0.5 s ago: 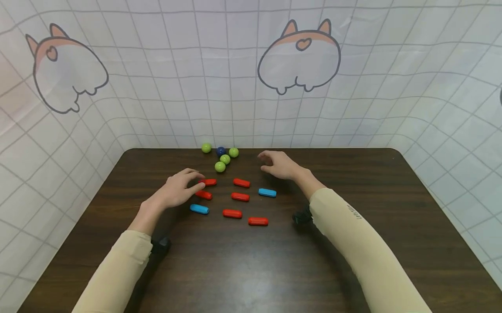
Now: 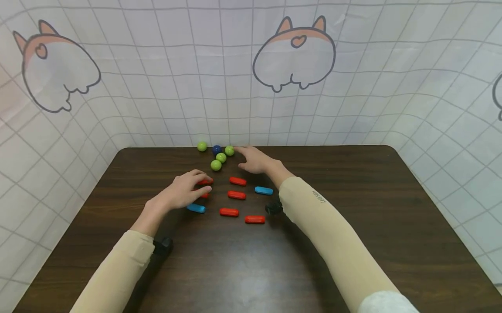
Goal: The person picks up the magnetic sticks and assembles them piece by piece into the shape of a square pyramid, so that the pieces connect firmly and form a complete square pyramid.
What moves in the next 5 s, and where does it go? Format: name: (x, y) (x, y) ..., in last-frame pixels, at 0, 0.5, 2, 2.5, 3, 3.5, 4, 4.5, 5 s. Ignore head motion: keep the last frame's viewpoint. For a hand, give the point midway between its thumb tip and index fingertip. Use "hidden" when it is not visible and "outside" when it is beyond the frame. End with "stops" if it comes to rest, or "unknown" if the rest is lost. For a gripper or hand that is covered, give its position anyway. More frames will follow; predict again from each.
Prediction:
green magnetic ball: (230, 150) (229, 152) (266, 167) (277, 175) (285, 184) (284, 189) (285, 188) (284, 188) (280, 189)
left hand: (213, 184) (220, 188) (239, 192) (247, 190) (255, 190) (262, 190) stops
right hand: (236, 157) (233, 155) (261, 166) (273, 175) (281, 183) (281, 189) (281, 189) (280, 185) (277, 188)

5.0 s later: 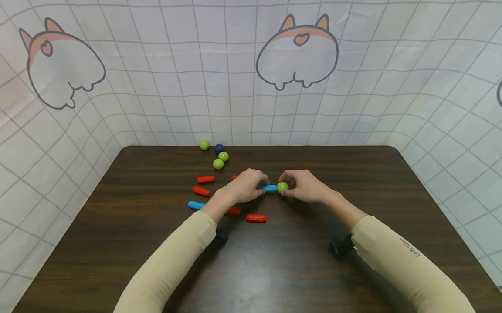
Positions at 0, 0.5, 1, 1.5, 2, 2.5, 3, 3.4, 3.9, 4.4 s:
green magnetic ball: (218, 163) (218, 163) (218, 163) (218, 163) (218, 163) (219, 162) (218, 163) (218, 166) (221, 171) (227, 171)
left hand: (266, 188) (269, 188) (269, 189) (263, 183) (237, 163) (223, 159) (220, 161) (220, 164) (223, 168) (229, 169)

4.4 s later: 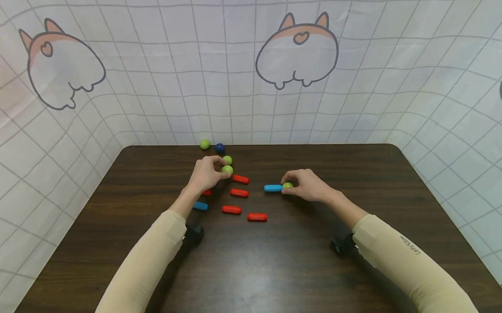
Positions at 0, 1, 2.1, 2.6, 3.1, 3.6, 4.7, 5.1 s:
green magnetic ball: (288, 186) (289, 187) (291, 187) (292, 194) (294, 201) (294, 205) (292, 209) (291, 211)
light blue magnetic stick: (273, 188) (274, 188) (276, 189) (274, 190) (279, 190) (283, 191) (287, 192) (286, 196)
green magnetic ball: (227, 170) (251, 183) (262, 188) (263, 188) (269, 184) (276, 182) (284, 182) (283, 184)
red magnetic stick: (257, 217) (257, 217) (257, 217) (257, 217) (257, 217) (258, 217) (261, 212) (262, 204)
left hand: (229, 169) (253, 182) (263, 188) (264, 187) (260, 191) (259, 210) (260, 212) (261, 204)

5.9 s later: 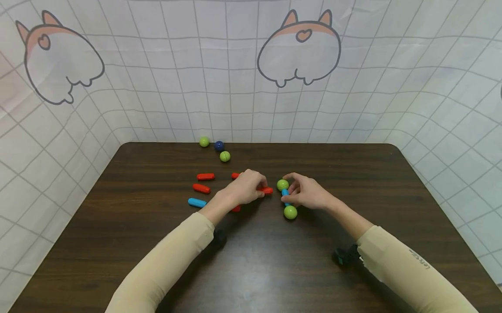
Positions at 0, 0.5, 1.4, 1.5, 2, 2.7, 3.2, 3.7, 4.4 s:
left hand: (265, 191) (268, 187) (269, 184) (268, 183) (261, 181) (243, 177) (229, 160) (230, 155) (236, 159)

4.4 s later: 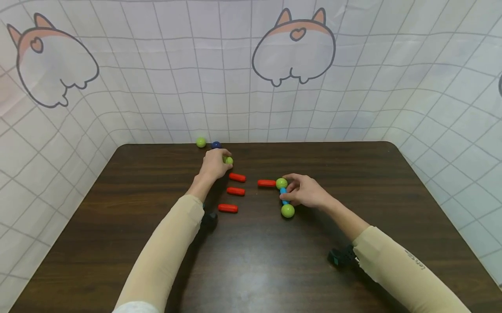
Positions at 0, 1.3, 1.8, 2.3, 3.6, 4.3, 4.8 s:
green magnetic ball: (288, 210) (291, 209) (291, 209) (290, 209) (286, 214) (279, 215) (273, 216)
light blue magnetic stick: (284, 196) (288, 194) (288, 194) (288, 194) (290, 200) (288, 204) (285, 207)
green magnetic ball: (282, 183) (286, 182) (286, 181) (287, 181) (293, 186) (297, 191) (298, 200)
red magnetic stick: (267, 183) (271, 181) (271, 182) (272, 182) (279, 183) (284, 185) (286, 188)
green magnetic ball: (228, 162) (255, 177) (257, 182) (258, 182) (265, 180) (272, 178) (276, 179)
left hand: (232, 159) (258, 176) (260, 183) (261, 183) (244, 180) (230, 196) (229, 206)

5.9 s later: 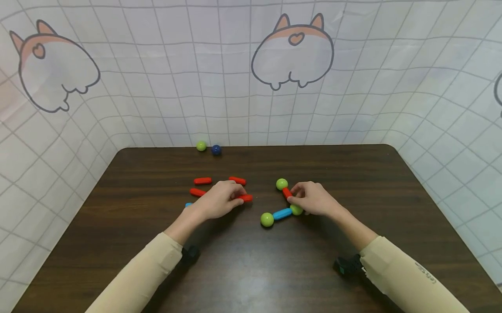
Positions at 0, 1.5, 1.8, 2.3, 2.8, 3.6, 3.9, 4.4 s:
green magnetic ball: (267, 220) (260, 219) (257, 218) stops
light blue magnetic stick: (282, 214) (276, 216) (274, 216) stops
red magnetic stick: (245, 198) (267, 188) stops
left hand: (244, 198) (266, 187) (268, 187) (265, 183) (241, 174) (212, 160) (208, 157) (204, 153)

